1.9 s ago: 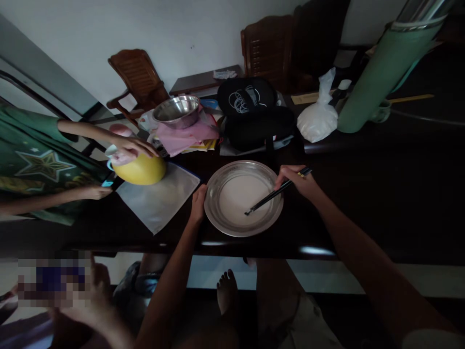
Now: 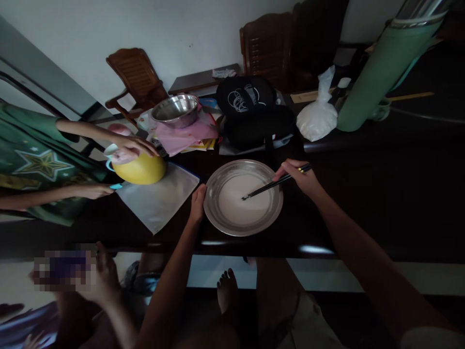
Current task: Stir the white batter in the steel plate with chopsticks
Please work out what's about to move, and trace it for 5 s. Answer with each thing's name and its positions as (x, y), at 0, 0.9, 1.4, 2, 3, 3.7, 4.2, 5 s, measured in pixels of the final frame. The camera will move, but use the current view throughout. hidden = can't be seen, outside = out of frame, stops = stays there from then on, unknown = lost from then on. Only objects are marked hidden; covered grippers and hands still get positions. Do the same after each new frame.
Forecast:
pair of black chopsticks: (276, 182) (278, 186) (273, 192) (274, 185) (273, 191) (277, 183) (274, 190) (274, 191)

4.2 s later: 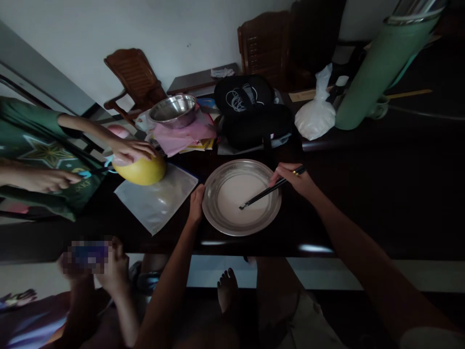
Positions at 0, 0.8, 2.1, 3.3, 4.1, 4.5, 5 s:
pair of black chopsticks: (272, 189) (272, 190) (269, 189) (274, 181) (275, 180) (273, 182) (276, 180)

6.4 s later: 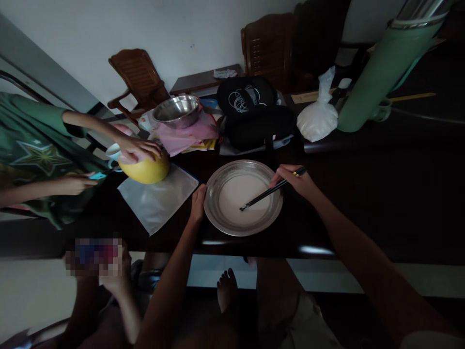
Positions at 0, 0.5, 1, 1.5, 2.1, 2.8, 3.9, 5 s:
pair of black chopsticks: (273, 190) (271, 190) (274, 183) (281, 183) (272, 191) (275, 190) (277, 185) (272, 185)

